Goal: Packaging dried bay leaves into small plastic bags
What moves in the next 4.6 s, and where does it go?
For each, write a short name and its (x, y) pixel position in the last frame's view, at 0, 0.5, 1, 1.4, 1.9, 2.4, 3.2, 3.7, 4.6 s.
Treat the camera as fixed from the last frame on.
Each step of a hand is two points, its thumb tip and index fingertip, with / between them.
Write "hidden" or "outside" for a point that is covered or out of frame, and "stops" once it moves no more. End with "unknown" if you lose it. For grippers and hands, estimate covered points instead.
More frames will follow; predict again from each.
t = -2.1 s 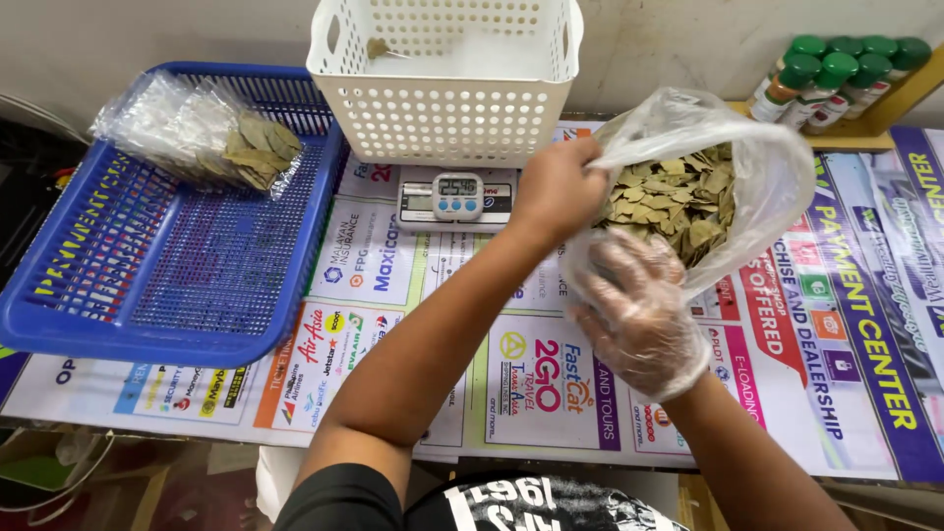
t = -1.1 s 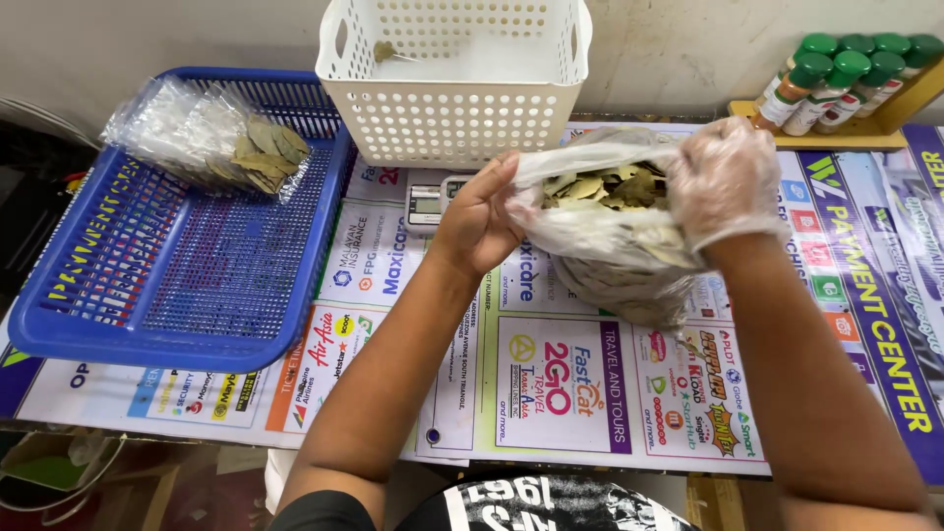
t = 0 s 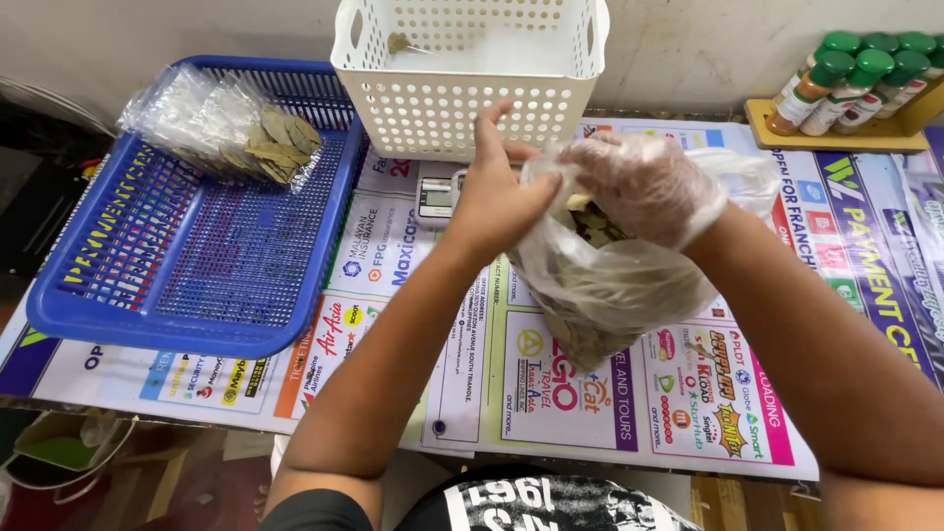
large plastic bag of bay leaves: (619, 258) (676, 233) (682, 217) (688, 217) (681, 217) (665, 213) (663, 224) (664, 245) (659, 218)
left hand: (555, 180)/(508, 101) (669, 205)/(605, 217) (740, 278)/(640, 124) (595, 171)/(583, 169) (575, 132)/(605, 140) (548, 159)/(568, 170) (593, 189)/(601, 178) (551, 225)/(583, 183) (568, 233)/(582, 170)
right hand: (574, 165)/(563, 151) (687, 35)/(699, 68) (736, 31)/(746, 72) (736, 72)/(725, 96) (737, 97)/(732, 109) (763, 37)/(797, 108) (726, 154)/(732, 131) (703, 361)/(722, 357) (745, 223)/(744, 220)

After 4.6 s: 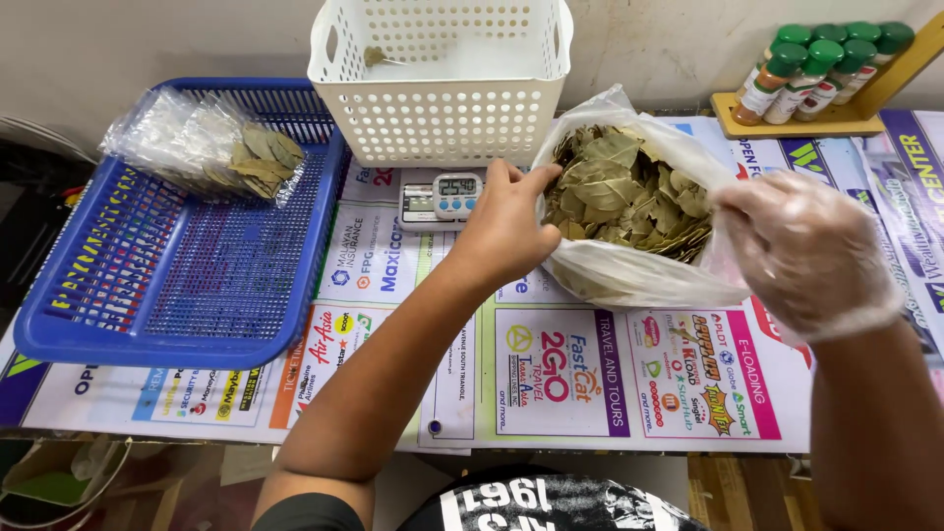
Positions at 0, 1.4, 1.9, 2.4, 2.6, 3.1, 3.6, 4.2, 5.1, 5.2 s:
large plastic bag of bay leaves: (631, 209) (613, 198) stops
small clear plastic bag: hidden hidden (518, 161) (505, 176) (510, 188) (518, 183) (521, 188) (489, 192) (477, 190) (473, 197)
left hand: (546, 230)/(557, 169) (458, 47)/(467, 45) (480, 183)/(483, 174) (464, 200)/(461, 197) (471, 203)/(472, 196) (474, 211)/(477, 195) (488, 231)/(487, 225) (543, 270)/(477, 189) (433, 195)/(420, 177) (435, 198)/(433, 196)

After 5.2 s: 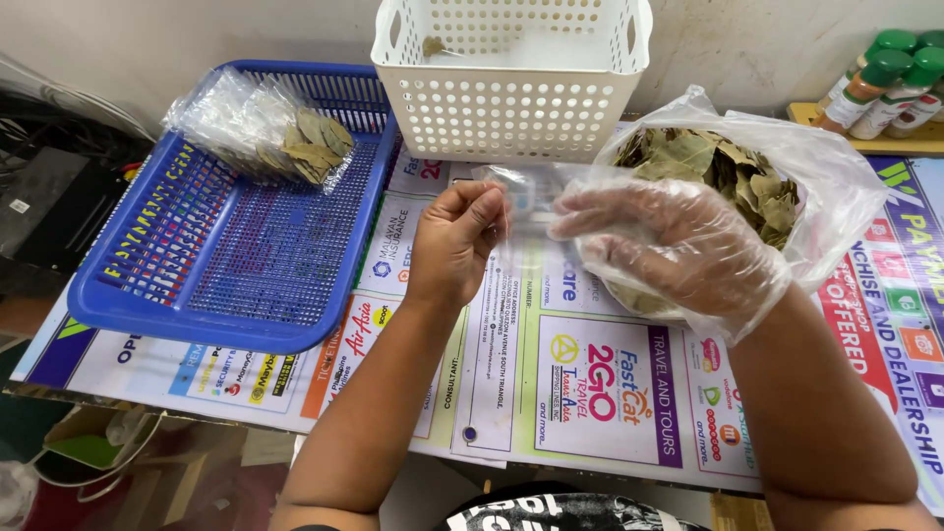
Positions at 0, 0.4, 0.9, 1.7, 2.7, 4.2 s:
small clear plastic bag: (543, 199) (532, 206) (541, 207) (542, 206) (544, 210) (554, 227)
small bunch of dried bay leaves: hidden hidden hidden (675, 192) (708, 158) (554, 239)
left hand: (497, 198)/(495, 196) (569, 255)/(491, 164) (578, 269)/(516, 164) (583, 271)/(525, 170) (587, 274)/(530, 175) (589, 279)/(540, 179)
right hand: (593, 245)/(563, 210) (591, 236)/(573, 231) (749, 148)/(749, 137) (702, 171)/(693, 158) (737, 173)/(740, 160) (724, 142)/(720, 133)

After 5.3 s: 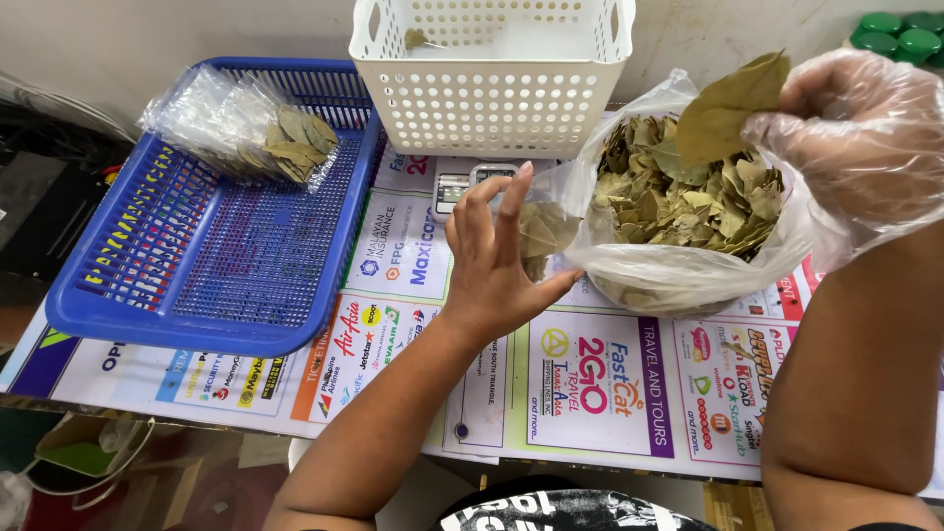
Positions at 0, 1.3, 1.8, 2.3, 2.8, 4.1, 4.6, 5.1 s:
small clear plastic bag: (543, 221) (549, 208) (548, 201) (558, 202) (560, 199) (551, 208) (557, 202) (554, 211)
few large dried bay leaves: (729, 111) (551, 202) (549, 198) (555, 199) (554, 191) hidden hidden hidden
dried bay leaf: hidden hidden hidden hidden hidden hidden (621, 163) (578, 177)
left hand: (582, 273)/(527, 173) (568, 257)/(515, 174) (564, 248)/(470, 157) (526, 221)/(538, 201) (534, 229)/(537, 189) (509, 212)/(535, 199) (508, 218)/(532, 205) (517, 229)/(543, 213)
right hand: (742, 125)/(776, 108) (567, 215)/(584, 203) (576, 216)/(574, 214) (602, 183)/(600, 176) (599, 188)/(605, 168) (620, 198)/(622, 201) (654, 163)/(669, 165) (614, 175)/(618, 170)

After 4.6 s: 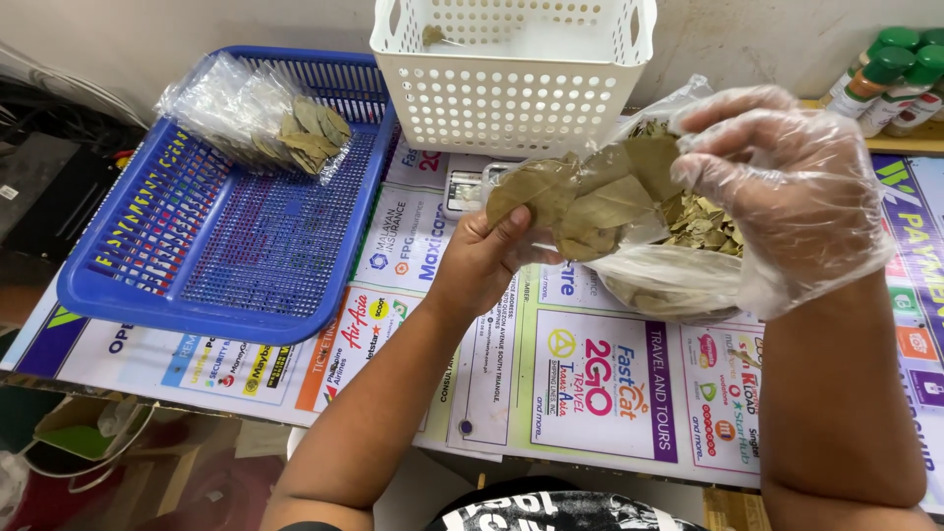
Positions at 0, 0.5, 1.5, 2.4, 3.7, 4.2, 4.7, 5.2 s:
small clear plastic bag: (575, 202) (572, 212) (554, 217) (558, 200) (567, 223) (559, 210) stops
dried bay leaf: (642, 165) (598, 178) hidden hidden hidden hidden hidden hidden
left hand: (524, 217)/(548, 205) (534, 228)/(560, 214) (529, 217)/(551, 207) (514, 209)/(539, 189) (540, 226)/(563, 229) (527, 208)/(547, 192) stops
right hand: (675, 167)/(691, 169) (635, 178)/(639, 173) (589, 244)/(582, 230) (679, 141)/(705, 144) (623, 194)/(631, 192) (705, 168)/(707, 166) (724, 132)/(733, 134) (744, 142)/(758, 144)

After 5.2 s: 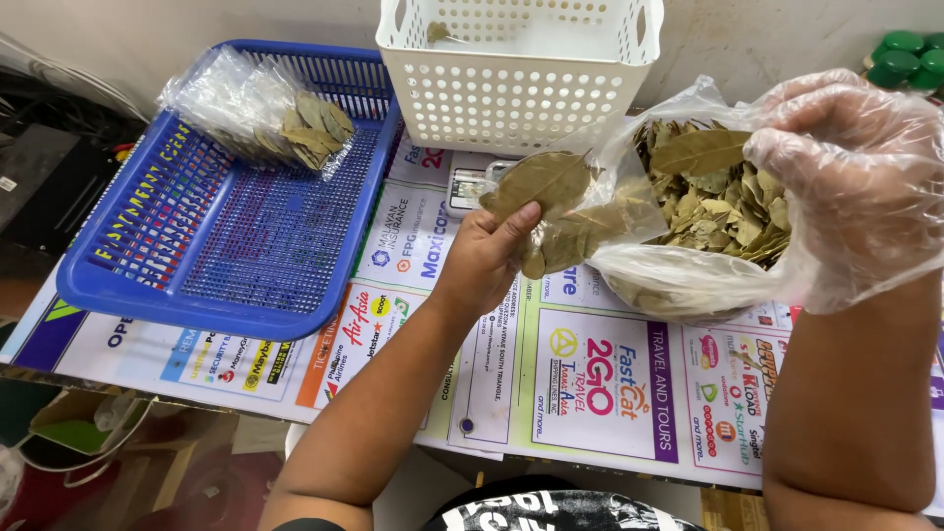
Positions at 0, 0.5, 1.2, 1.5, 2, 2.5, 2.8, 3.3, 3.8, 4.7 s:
small clear plastic bag: (568, 209) (564, 221) (544, 198) (556, 202) (559, 204) (473, 149) (302, 94) (317, 119) (313, 114) (295, 101)
oval dried bay leaf: (698, 152) (576, 195) hidden hidden hidden hidden hidden hidden hidden hidden
left hand: (534, 209)/(556, 190) (544, 221)/(567, 203) (558, 234)/(550, 193) (542, 206)/(545, 188) (543, 235)/(534, 158) (443, 165)/(448, 141) (293, 83)/(285, 64) (287, 135)/(299, 134) (324, 165)/(349, 141) (327, 159)/(348, 136)
right hand: (753, 143)/(767, 145) (606, 223)/(613, 207) (598, 205)/(606, 157) (585, 209)/(592, 195) (605, 222)/(604, 215) (662, 198)/(665, 169) (539, 357)/(524, 339) (524, 376)/(510, 368) (522, 378)/(510, 369) (517, 380)/(510, 371)

